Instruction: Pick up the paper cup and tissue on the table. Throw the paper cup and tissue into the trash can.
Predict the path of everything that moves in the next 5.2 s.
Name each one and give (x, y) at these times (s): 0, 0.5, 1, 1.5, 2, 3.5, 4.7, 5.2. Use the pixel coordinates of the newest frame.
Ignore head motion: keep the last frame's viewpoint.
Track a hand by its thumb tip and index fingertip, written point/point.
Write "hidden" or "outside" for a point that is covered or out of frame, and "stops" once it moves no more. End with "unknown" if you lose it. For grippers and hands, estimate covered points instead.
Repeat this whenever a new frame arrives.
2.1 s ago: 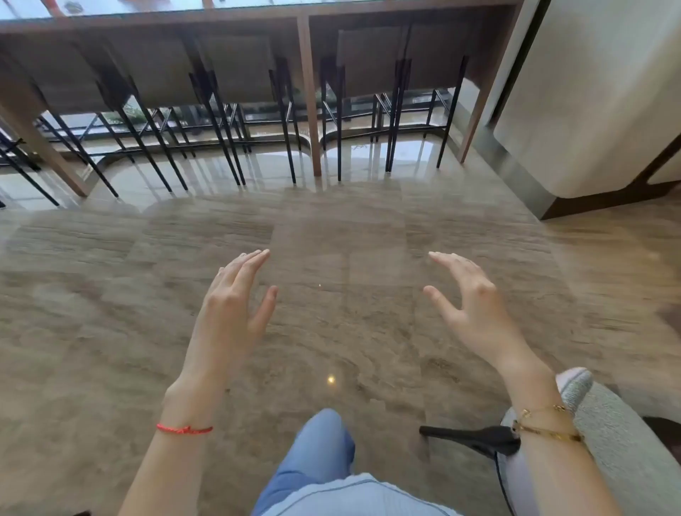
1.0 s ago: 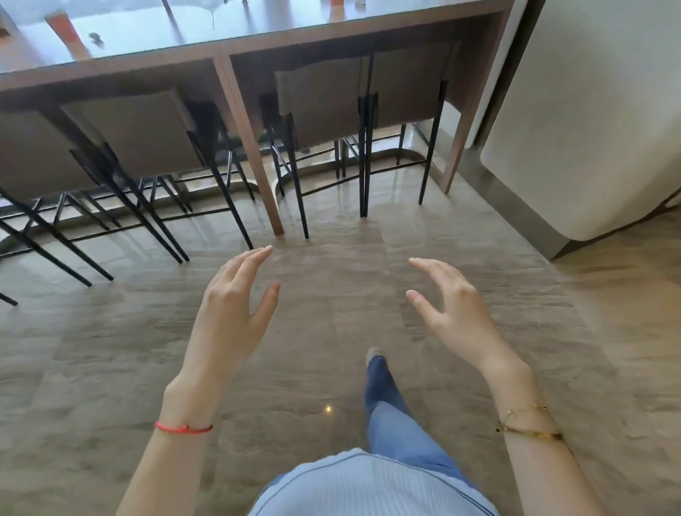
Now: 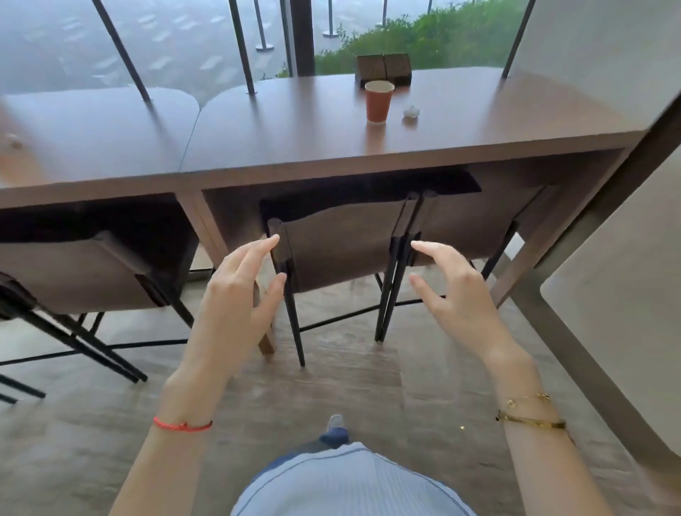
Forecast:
red paper cup: (379, 101) (379, 101) (379, 101) (376, 105) (368, 111) outside hidden hidden
crumpled white tissue: (411, 113) (411, 113) (411, 113) (412, 117) (424, 127) outside hidden hidden
left hand: (280, 277)/(273, 237) (330, 135)/(322, 105) (382, 106)/(352, 73) (388, 109)/(364, 79) (379, 117)/(364, 92) outside unknown
right hand: (411, 275)/(413, 243) (410, 148)/(413, 130) (416, 106)/(416, 94) (411, 111)/(411, 113) (427, 119)/(427, 116) outside unknown

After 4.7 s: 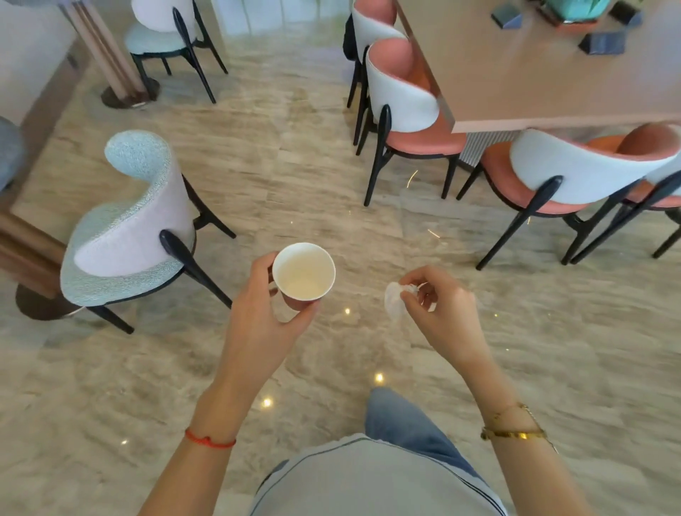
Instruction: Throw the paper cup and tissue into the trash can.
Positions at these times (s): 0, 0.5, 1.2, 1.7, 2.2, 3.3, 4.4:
red paper cup: (303, 276) (291, 107) outside outside outside outside hidden
crumpled white tissue: (397, 298) (350, 116) (316, 13) outside outside outside hidden
left hand: (323, 303)/(290, 255) (305, 123)/(279, 92) (282, 2)/outside outside outside outside outside
right hand: (411, 294)/(405, 285) (356, 112)/(352, 106) (320, 9)/(318, 4) outside outside outside outside

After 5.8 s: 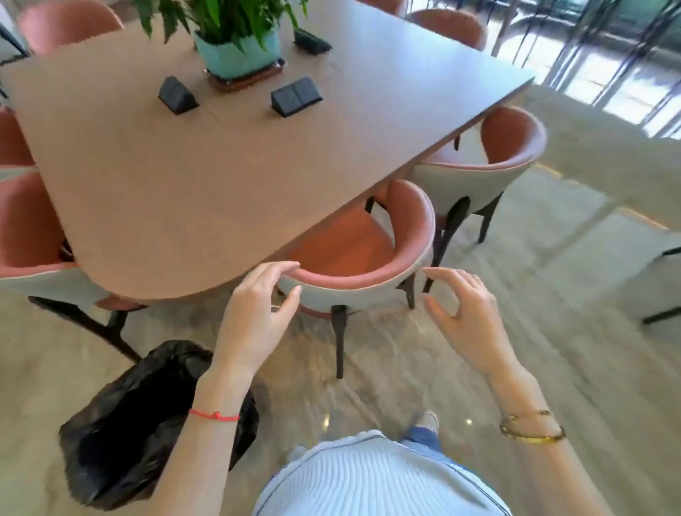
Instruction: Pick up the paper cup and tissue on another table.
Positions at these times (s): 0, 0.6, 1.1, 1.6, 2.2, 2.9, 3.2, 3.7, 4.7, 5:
left hand: (298, 290)/(299, 266) (559, 219)/(564, 199) (631, 110)/(637, 97) (667, 65)/(673, 57) outside outside outside outside outside outside
right hand: (424, 299)/(423, 274) (673, 272)/outside outside outside outside outside outside outside outside outside

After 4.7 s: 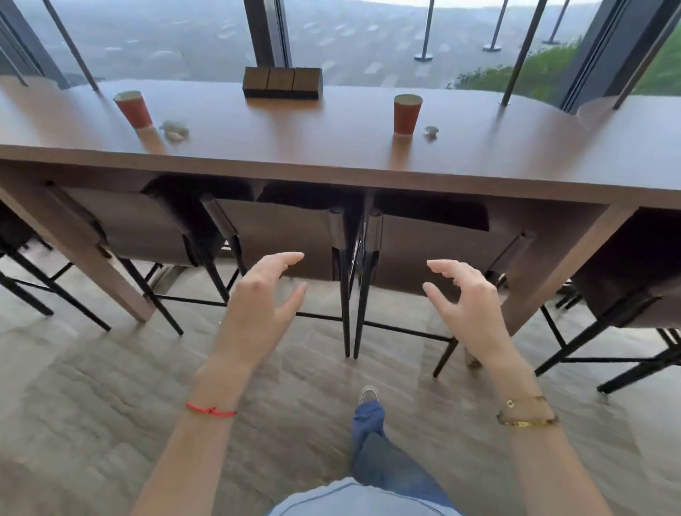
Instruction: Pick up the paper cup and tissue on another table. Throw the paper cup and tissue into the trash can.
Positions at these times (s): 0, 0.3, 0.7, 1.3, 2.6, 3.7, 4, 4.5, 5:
red paper cup: (406, 114) (406, 114) (406, 114) (407, 121) (421, 237) hidden hidden hidden hidden
small crumpled white tissue: (431, 132) (431, 132) (431, 132) (435, 138) (449, 325) hidden hidden hidden hidden
left hand: (303, 286)/(302, 256) (351, 167)/(345, 142) (396, 124)/(380, 97) (411, 127)/(397, 113) (400, 249)/(422, 219) unknown
right hand: (427, 286)/(428, 265) (437, 166)/(441, 152) (436, 128)/(439, 121) (435, 136)/(430, 137) (442, 325)/(451, 312) unknown

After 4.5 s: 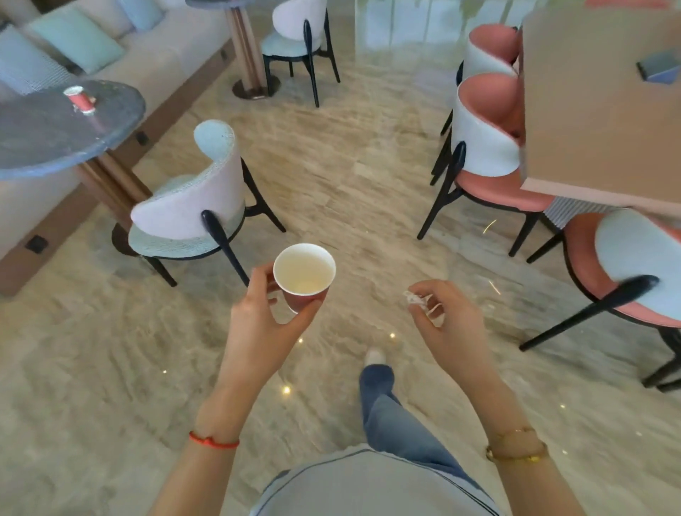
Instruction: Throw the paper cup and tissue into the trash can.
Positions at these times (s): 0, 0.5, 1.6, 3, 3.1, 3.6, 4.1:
red paper cup: (304, 277) (342, 96) outside outside outside outside outside
small crumpled white tissue: (417, 300) (420, 115) (421, 8) outside outside outside hidden
left hand: (321, 304)/(286, 265) (354, 110)/(329, 91) outside outside outside outside outside
right hand: (413, 305)/(408, 293) (417, 119)/(415, 109) (419, 10)/(419, 4) outside outside outside outside

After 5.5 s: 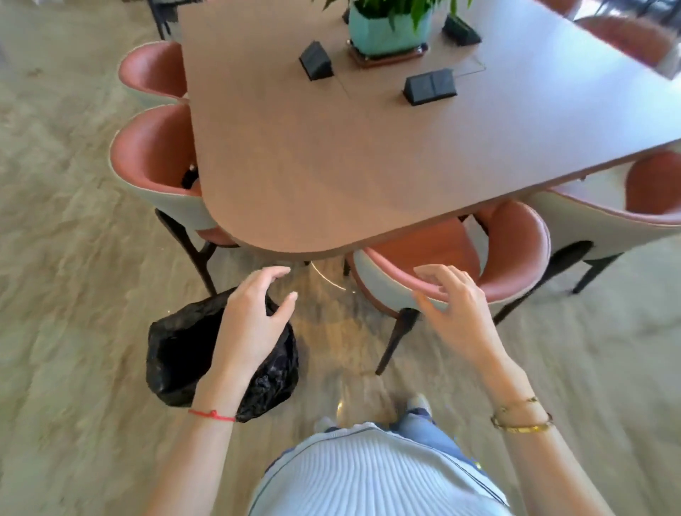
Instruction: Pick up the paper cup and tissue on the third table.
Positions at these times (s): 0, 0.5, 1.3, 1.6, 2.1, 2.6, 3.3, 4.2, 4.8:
left hand: (293, 295)/(288, 271) (590, 283)/(593, 259) outside outside outside outside outside outside outside
right hand: (416, 295)/(415, 273) outside outside outside outside outside outside outside outside

